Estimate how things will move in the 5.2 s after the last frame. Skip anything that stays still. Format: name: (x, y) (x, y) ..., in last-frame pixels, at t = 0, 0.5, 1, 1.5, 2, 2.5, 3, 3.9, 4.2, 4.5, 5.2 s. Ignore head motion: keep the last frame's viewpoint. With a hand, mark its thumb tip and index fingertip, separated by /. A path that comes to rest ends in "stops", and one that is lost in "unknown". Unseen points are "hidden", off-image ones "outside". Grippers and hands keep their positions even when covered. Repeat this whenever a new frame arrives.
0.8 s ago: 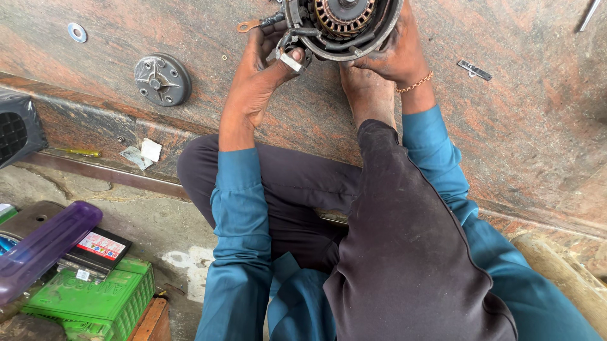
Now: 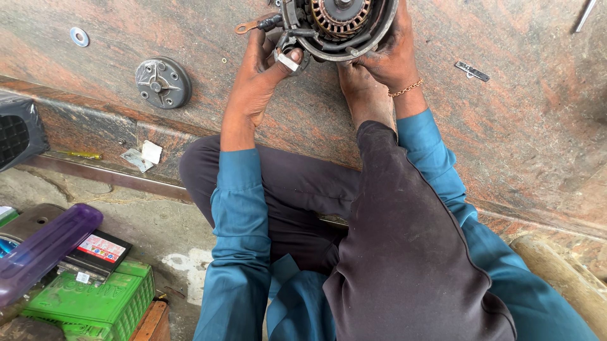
open starter motor housing with copper armature: (340, 16) (341, 13) (339, 15) (340, 16) (339, 16) (338, 2) outside (363, 6) (352, 7) (345, 4) (331, 4)
round silver brush holder plate: hidden hidden hidden hidden hidden outside outside outside outside outside (323, 128)
left hand: (300, 56)/(279, 14) (293, 76)/(262, 11) (277, 46)/(260, 3) (301, 73)/(280, 33) (254, 35)/(270, 15) (265, 20)/(279, 3) (288, 29)/(299, 14) outside outside outside (318, 115)/(318, 105)
right hand: (330, 60)/outside (333, 58)/outside (332, 59)/outside (332, 55)/outside (336, 55)/outside (335, 44)/outside (347, 46)/outside (373, 43)/(383, 26) (363, 38)/(369, 17) (363, 38)/(370, 15) (335, 129)/(331, 121)

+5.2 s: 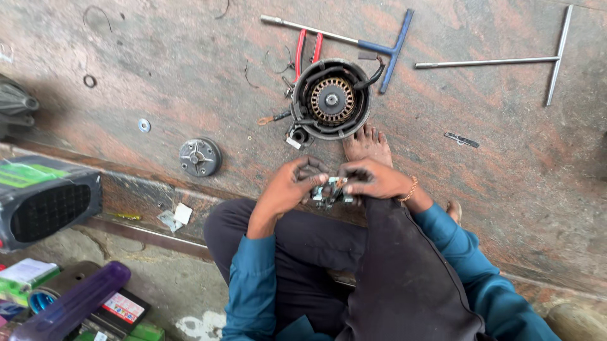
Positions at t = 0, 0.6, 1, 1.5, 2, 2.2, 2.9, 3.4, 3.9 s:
open starter motor housing with copper armature: (331, 99) (331, 99) (331, 99) (331, 99) (339, 96) stops
round silver brush holder plate: (331, 190) (357, 169) (357, 168) (340, 171) (340, 178) (343, 180) (354, 172) (356, 175) (357, 182)
left hand: (327, 180)/(327, 171) (344, 194)/(343, 162) (352, 194)/(350, 167) (346, 188)/(341, 163) (354, 190)/(345, 173) (351, 195)/(348, 173) (353, 191)/(352, 159) (362, 192)/(356, 174) (365, 195)/(363, 185)
right hand: (344, 192)/(341, 185) (394, 165)/(370, 155) (376, 173)/(358, 154) (365, 157)/(379, 111) (325, 143)/(370, 64) (350, 140)/(359, 49) (363, 194)/(365, 165) (364, 184)/(363, 166) (367, 187)/(365, 162)

